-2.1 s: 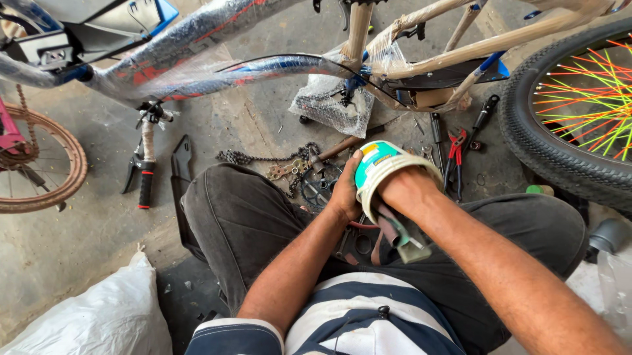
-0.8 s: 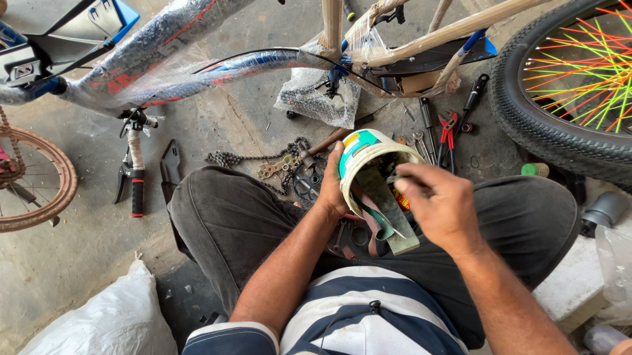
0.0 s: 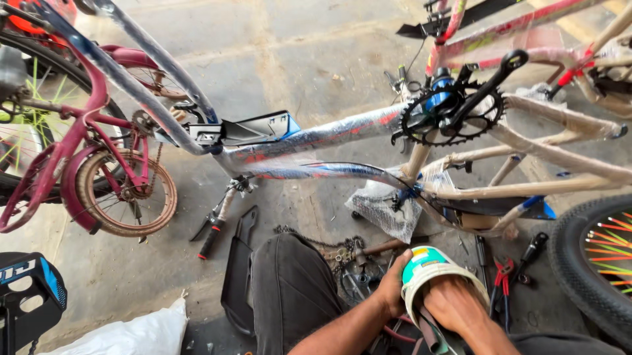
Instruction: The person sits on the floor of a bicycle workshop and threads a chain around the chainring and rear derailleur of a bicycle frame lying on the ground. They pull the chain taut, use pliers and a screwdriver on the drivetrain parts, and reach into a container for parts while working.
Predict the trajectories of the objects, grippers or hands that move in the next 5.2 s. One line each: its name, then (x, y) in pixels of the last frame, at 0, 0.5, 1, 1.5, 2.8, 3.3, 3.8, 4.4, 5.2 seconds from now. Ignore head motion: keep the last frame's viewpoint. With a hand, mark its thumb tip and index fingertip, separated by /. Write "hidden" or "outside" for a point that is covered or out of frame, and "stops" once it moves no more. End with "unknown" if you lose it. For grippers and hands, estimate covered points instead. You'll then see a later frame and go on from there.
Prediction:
left hand: (407, 251)/(433, 262) (408, 252)/(432, 264) (409, 254)/(431, 267) (409, 253)/(432, 267) (407, 255)/(427, 268) (403, 251)/(425, 261) (404, 254)/(426, 268) (394, 247)/(425, 258) (386, 255)/(407, 265)
right hand: (428, 296)/(425, 282) (423, 287)/(423, 274) (425, 293)/(419, 278) (421, 290)/(415, 276) (417, 290)/(416, 279) (412, 280)/(410, 265) (410, 283)/(407, 269) (440, 286)/(442, 280) (458, 278)/(463, 278)

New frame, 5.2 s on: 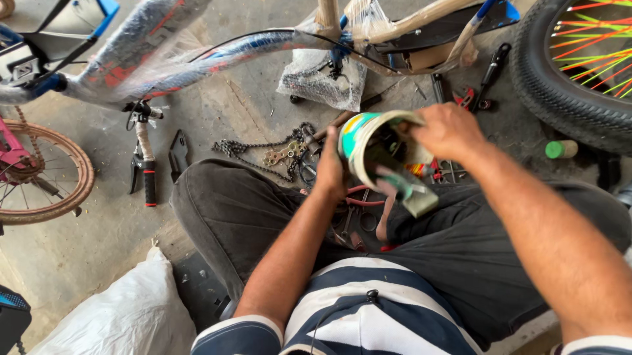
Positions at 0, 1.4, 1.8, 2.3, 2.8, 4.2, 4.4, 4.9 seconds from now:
white plastic tub with colourful label: (383, 150) (522, 146) stops
short piece of dark chain: hidden hidden (379, 129) (383, 126) (384, 131) (381, 120) (363, 115) (335, 126)
left hand: (327, 129)/(354, 130) (304, 74)/(306, 79) (296, 112)/(293, 116) (307, 117)/(301, 122) (262, 98)/(260, 103) (294, 161)/(284, 150) (307, 150)/(301, 144) (338, 124)/(335, 124)
right hand: (404, 129)/(411, 125) (486, 79)/(484, 80) (371, 124)/(373, 120) (373, 124)/(376, 112) (374, 130)/(379, 121) (366, 111)/(371, 108) (349, 108)/(350, 107) (332, 123)/(328, 122)

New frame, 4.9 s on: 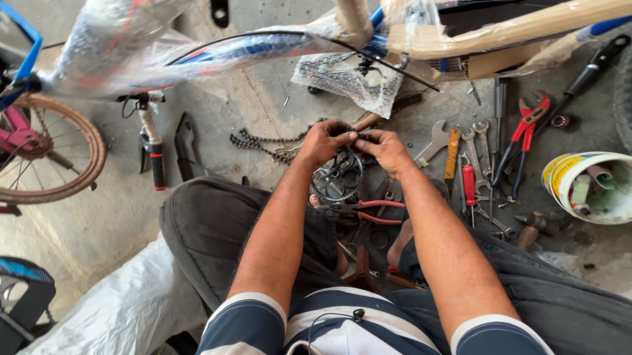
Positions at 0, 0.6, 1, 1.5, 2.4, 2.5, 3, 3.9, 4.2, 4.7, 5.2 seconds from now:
wooden-handled hammer: (530, 231) (530, 231) (530, 231) (530, 231) (530, 231) (530, 231) (526, 239) (431, 154) (429, 158) (493, 214) (516, 236)
short piece of dark chain: (354, 137) (388, 143) (398, 144) (404, 144) (399, 148) (395, 150) (393, 148) (394, 148) (394, 148) (399, 148) (400, 149)
left hand: (358, 134)/(355, 132) (394, 149)/(387, 142) (403, 147)/(396, 139) (399, 142)/(391, 137) (396, 144)/(384, 137) (394, 145)/(383, 138) (392, 145)/(383, 141) (395, 143)/(387, 137) (396, 142)/(388, 134) (393, 146)/(386, 141) (390, 148)/(385, 143)
right hand: (350, 137)/(346, 133) (399, 141)/(392, 112) (398, 145)/(396, 132) (411, 138)/(413, 131) (444, 173)/(450, 162) (480, 199)/(483, 189) (507, 242)/(527, 245) (431, 167)/(441, 146) (432, 167)/(439, 151) (482, 223)/(504, 211) (503, 244)/(524, 234)

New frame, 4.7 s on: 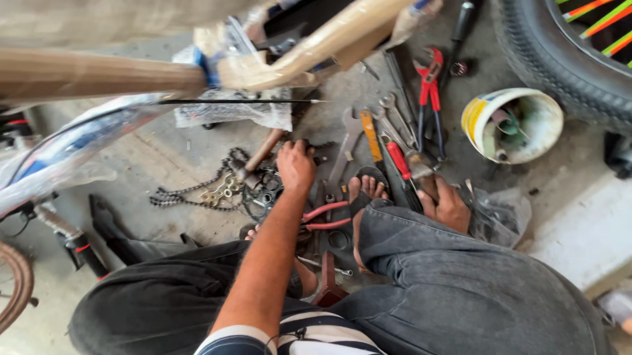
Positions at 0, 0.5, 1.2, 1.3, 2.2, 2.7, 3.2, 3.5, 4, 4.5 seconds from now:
wooden-handled hammer: (428, 180) (457, 190) hidden hidden hidden hidden (450, 176) stops
long thin metal rod: hidden hidden hidden hidden hidden hidden (358, 141) (343, 143) stops
left hand: (314, 147)/(305, 145) (312, 150)/(306, 146) (313, 146)/(305, 141) (312, 147)/(306, 140) (328, 155)/(320, 148) (326, 150)/(321, 145) (323, 146)/(319, 143) stops
right hand: (420, 192)/(436, 174) (449, 202)/(463, 186) (409, 129)/(413, 128) (410, 133)/(412, 128) (422, 174)/(432, 165) (416, 174)/(420, 157) (364, 145)/(360, 137) (350, 146)/(347, 138) (345, 147)/(341, 138) (342, 150)/(337, 141)

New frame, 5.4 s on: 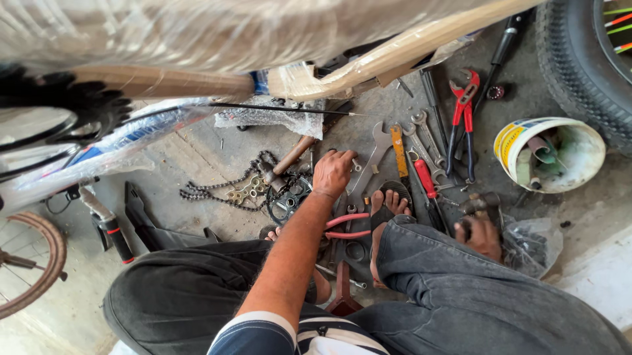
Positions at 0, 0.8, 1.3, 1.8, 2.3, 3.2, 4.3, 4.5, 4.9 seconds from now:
wooden-handled hammer: (480, 212) (438, 184) (388, 179) (434, 172) (432, 169) (421, 191) stops
pliers with pinkish-red handles: (342, 227) (342, 227) (342, 227) (342, 227) (342, 227) (342, 227) (323, 232) (351, 247) (345, 198)
long thin metal rod: (355, 166) (358, 163) (337, 150) (314, 136) (386, 139) (403, 129) stops
short piece of dark chain: hidden hidden hidden (348, 155) (349, 153) (190, 237) (201, 193) (203, 190) (213, 210)
left hand: (348, 163)/(353, 156) (349, 161)/(356, 154) (350, 160)/(357, 154) (343, 149)/(343, 151) (351, 159)/(346, 151) (202, 226)/(196, 215) (210, 196)/(201, 186) (210, 190)/(204, 180) (221, 210)/(211, 197)
right hand: (458, 222)/(471, 214) (436, 209)/(445, 178) (397, 198)/(397, 163) (431, 189)/(441, 165) (437, 192)/(440, 169) (551, 191)/(565, 161) (324, 249)/(339, 239) (360, 261)/(362, 247) (363, 238)/(358, 222)

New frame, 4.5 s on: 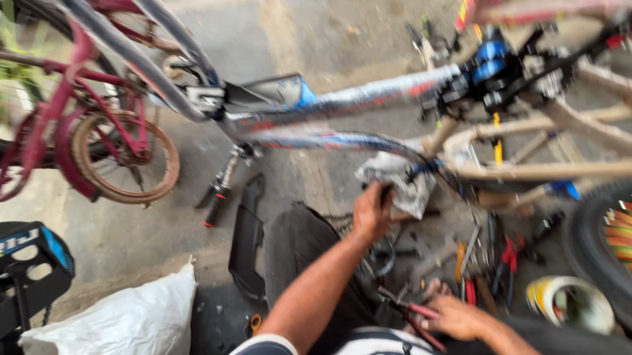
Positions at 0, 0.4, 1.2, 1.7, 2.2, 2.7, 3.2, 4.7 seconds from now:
pliers with pinkish-red handles: (413, 312) (463, 244) (422, 247) (425, 253) (422, 258) (420, 259) (421, 258) (426, 264)
short piece of dark chain: (385, 191) (391, 202) (409, 219) (412, 218) (411, 215) (407, 220) stops
left hand: (393, 192)/(391, 186) (400, 204)/(396, 195) (413, 225)/(412, 213) (413, 227)/(413, 212) (410, 220)/(407, 210) (405, 227)/(407, 214) (402, 226)/(405, 213) (400, 228)/(404, 219)
right hand: (423, 323)/(422, 317) (466, 277)/(463, 266) (410, 263)/(419, 246) (414, 289)/(409, 277) (415, 278)/(406, 257) (411, 283)/(408, 263) (413, 284)/(406, 265) (417, 292)/(418, 268)

